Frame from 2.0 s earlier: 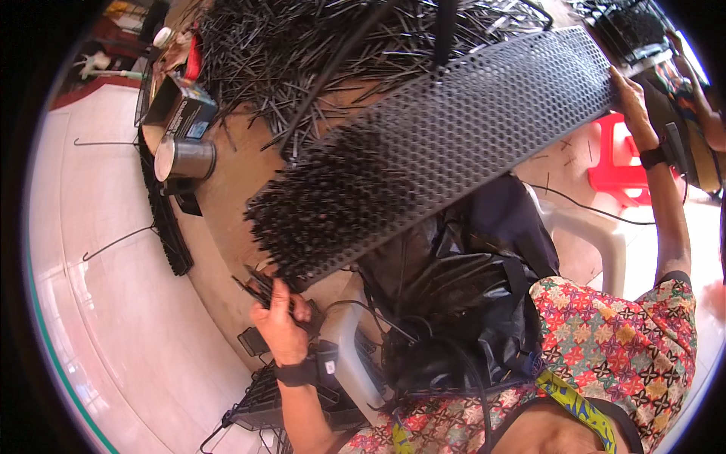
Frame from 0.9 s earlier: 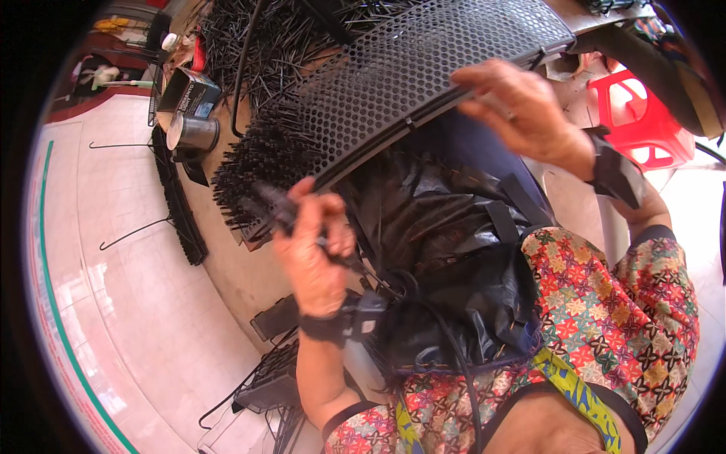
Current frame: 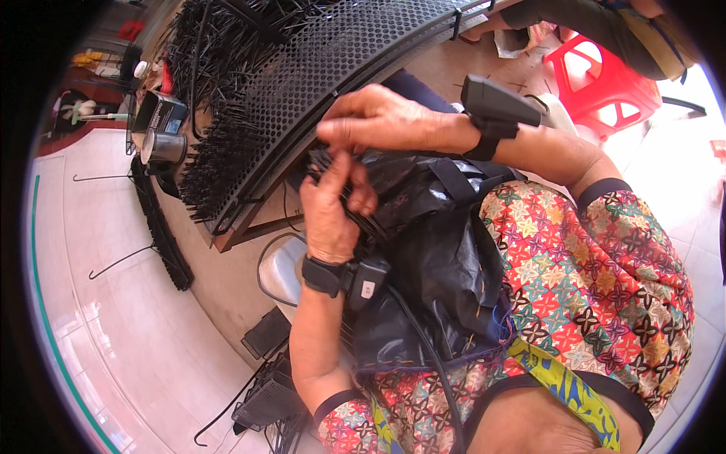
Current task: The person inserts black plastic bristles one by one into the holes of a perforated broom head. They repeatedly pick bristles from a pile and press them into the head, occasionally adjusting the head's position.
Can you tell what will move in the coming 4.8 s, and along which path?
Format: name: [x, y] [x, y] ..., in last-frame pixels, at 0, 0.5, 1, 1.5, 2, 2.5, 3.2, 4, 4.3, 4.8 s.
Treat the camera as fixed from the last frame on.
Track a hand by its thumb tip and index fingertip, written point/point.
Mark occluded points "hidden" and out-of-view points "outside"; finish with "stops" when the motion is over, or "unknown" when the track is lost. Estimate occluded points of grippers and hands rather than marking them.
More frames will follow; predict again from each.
large bundle of black bristles: [343, 195] [321, 146] [319, 157] [337, 167] [343, 183] [340, 187] [326, 190] [343, 196] [352, 192] [356, 195]
small pinch of black bristles: hidden hidden hidden hidden hidden [362, 118] [336, 151] [346, 77] [264, 60] [252, 80]
left hand: [340, 153]/[351, 156] [312, 111]/[300, 108] [320, 140]/[322, 132] [354, 156]/[356, 145] [362, 176]/[368, 162] [358, 178]/[367, 170] [339, 179]/[350, 168] [360, 183]/[367, 180] [371, 186]/[377, 184] [377, 189]/[385, 186]
right hand: [321, 132]/[333, 139] [343, 114]/[334, 142] [341, 126]/[339, 146] [331, 136]/[351, 146] [350, 161]/[356, 157] [355, 91]/[355, 90] [392, 175]/[365, 176] [350, 46]/[345, 47] [266, 50]/[262, 39] [258, 76]/[246, 68]

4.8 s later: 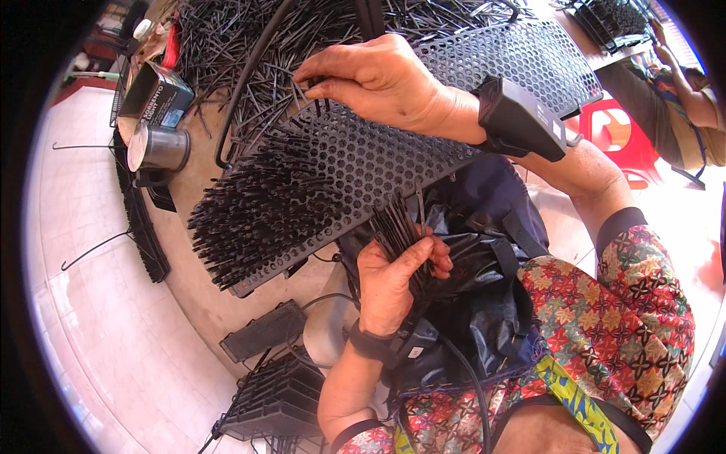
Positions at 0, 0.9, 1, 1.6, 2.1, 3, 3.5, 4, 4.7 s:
large bundle of black bristles: [402, 241] [393, 246] [393, 245] [388, 245] [383, 245] [392, 245] stops
small pinch of black bristles: hidden hidden hidden [415, 204] [415, 204] [359, 66] [356, 74] [329, 87] [336, 88]
left hand: [427, 240]/[429, 233] [413, 240]/[420, 225] [414, 242]/[422, 226] [415, 235]/[416, 221] [406, 231]/[408, 220] [419, 240]/[419, 231] [419, 240]/[420, 229] [417, 241]/[420, 232] [417, 239]/[428, 233]
right hand: [317, 93]/[304, 78] [385, 208]/[382, 189] [384, 210]/[380, 194] [404, 185]/[402, 170] [406, 184]/[403, 171] [364, 51]/[362, 35] [361, 66]/[353, 51] [328, 78]/[336, 74] [329, 75]/[346, 75]

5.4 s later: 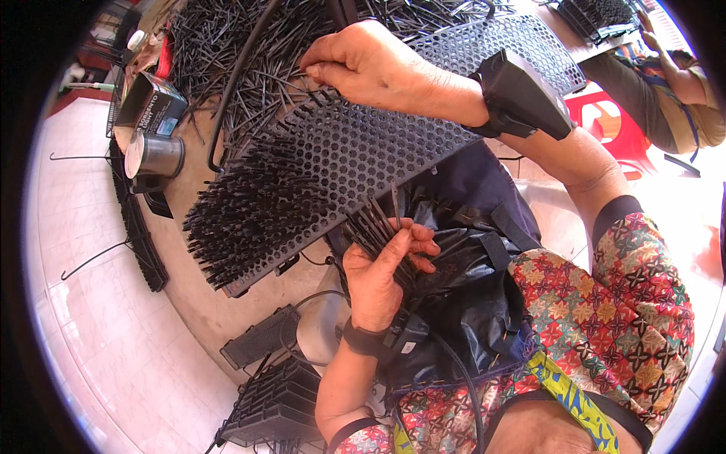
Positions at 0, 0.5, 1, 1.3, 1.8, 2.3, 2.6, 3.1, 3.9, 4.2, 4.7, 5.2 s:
small pinch of black bristles: hidden hidden hidden hidden [396, 88] [372, 53] [374, 50] [353, 69] [341, 81] hidden hidden hidden
left hand: [403, 233]/[410, 223] [398, 233]/[404, 224] [405, 239]/[413, 225] [413, 245]/[423, 229] [390, 230]/[399, 216] [400, 236]/[411, 222] [401, 237]/[412, 222] [398, 238]/[411, 221] [397, 233]/[416, 224] [390, 232]/[411, 218] [402, 236]/[415, 218] [377, 229]/[390, 212]
right hand: [305, 75]/[305, 66] [328, 102]/[333, 87] [390, 207]/[386, 202] [393, 221]/[396, 225] [409, 55]/[404, 53] [375, 34]/[370, 25] [374, 36]/[368, 24] [343, 64]/[348, 59] [345, 74]/[351, 72] [373, 110]/[373, 93] [388, 206]/[388, 197] [372, 69]/[375, 63]

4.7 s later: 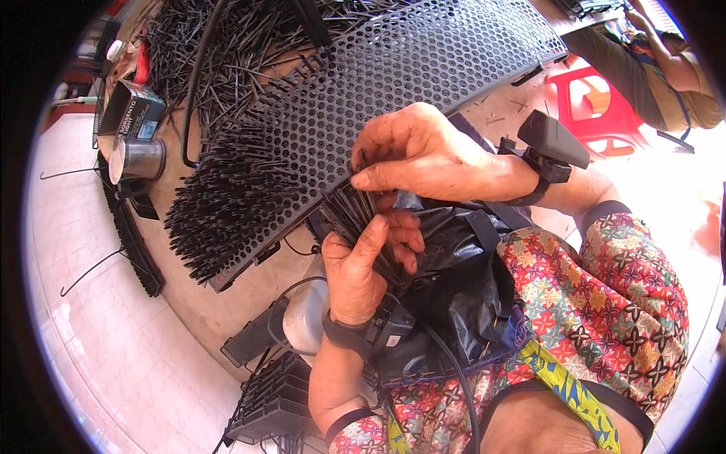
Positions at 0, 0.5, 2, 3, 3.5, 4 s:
large bundle of black bristles: [362, 230] [351, 225] [354, 221] [350, 229] [345, 229] [355, 226]
small pinch of black bristles: hidden [328, 84] [219, 113] hidden hidden hidden
small pinch of black bristles: hidden hidden hidden hidden [362, 186] [287, 74]
left hand: [376, 217]/[391, 198] [352, 212]/[366, 194] [357, 216]/[375, 192] [361, 215]/[375, 197] [352, 211]/[372, 194] [362, 212]/[385, 202]
right hand: [359, 186]/[360, 177] [331, 47]/[334, 42] [248, 116]/[229, 109] [346, 192]/[358, 181] [342, 153]/[344, 150] [271, 59]/[272, 47]

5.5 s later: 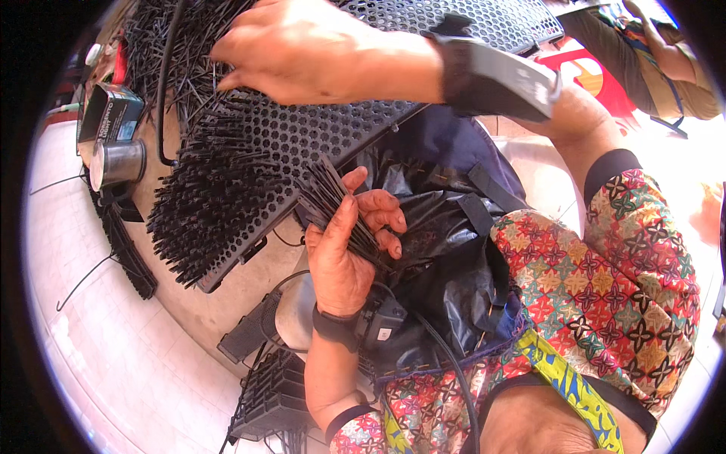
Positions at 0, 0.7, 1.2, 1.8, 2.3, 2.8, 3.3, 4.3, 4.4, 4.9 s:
large bundle of black bristles: [341, 212] [345, 218] [343, 224] [340, 225] [339, 226] [341, 225] [343, 223] [348, 224] [347, 223] [343, 236]
small pinch of black bristles: hidden hidden [364, 175] [317, 33] [292, 38] [277, 53] hidden hidden hidden hidden
left hand: [340, 198]/[361, 172] [363, 202]/[379, 184] [362, 210]/[383, 194] [347, 202]/[369, 187] [347, 202]/[367, 188] [350, 200]/[369, 188] [350, 201]/[372, 186] [374, 204]/[389, 181] [373, 201]/[384, 182] [363, 208]/[381, 188]
right hand: [226, 90]/[241, 72] [345, 171]/[342, 163] [359, 173]/[358, 163] outside [299, 30]/[290, 18] [277, 61]/[267, 48] [250, 57]/[251, 45] [352, 172]/[360, 170] [351, 158]/[353, 156] [348, 165]/[352, 164]

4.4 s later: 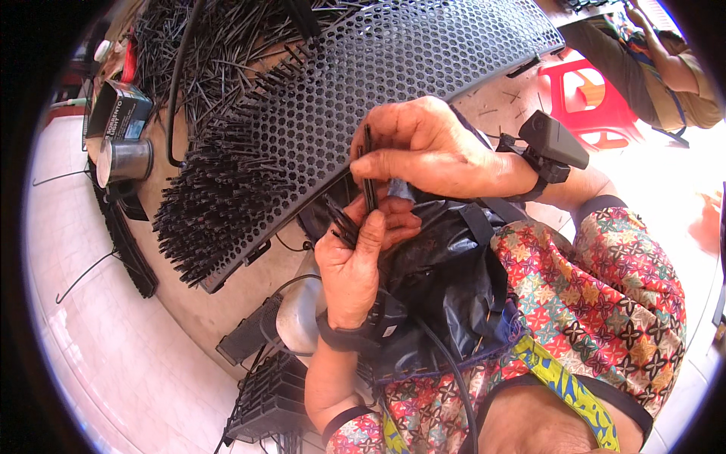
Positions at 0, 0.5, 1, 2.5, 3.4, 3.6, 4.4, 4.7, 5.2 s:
large bundle of black bristles: [351, 230] [346, 243] [346, 238] [350, 237] [346, 242] [338, 244] [356, 240] stops
small pinch of black bristles: [368, 173] [367, 184] [347, 26] [305, 45] hidden hidden hidden hidden hidden
small pinch of black bristles: hidden hidden hidden hidden [349, 177] [344, 183] [261, 82] [259, 89] [226, 107]
left hand: [376, 210]/[387, 191] [367, 217]/[384, 197] [353, 209]/[372, 189] [360, 210]/[379, 190] [343, 210]/[371, 192] [335, 209]/[363, 192] [338, 202]/[367, 202] stops
right hand: [356, 168]/[358, 166] [353, 174]/[357, 174] [342, 10]/outside [308, 39]/[300, 30] [338, 158]/[342, 158] [331, 154]/[334, 155] [252, 68]/[249, 52] [250, 79]/[250, 62] [227, 108]/[234, 94]

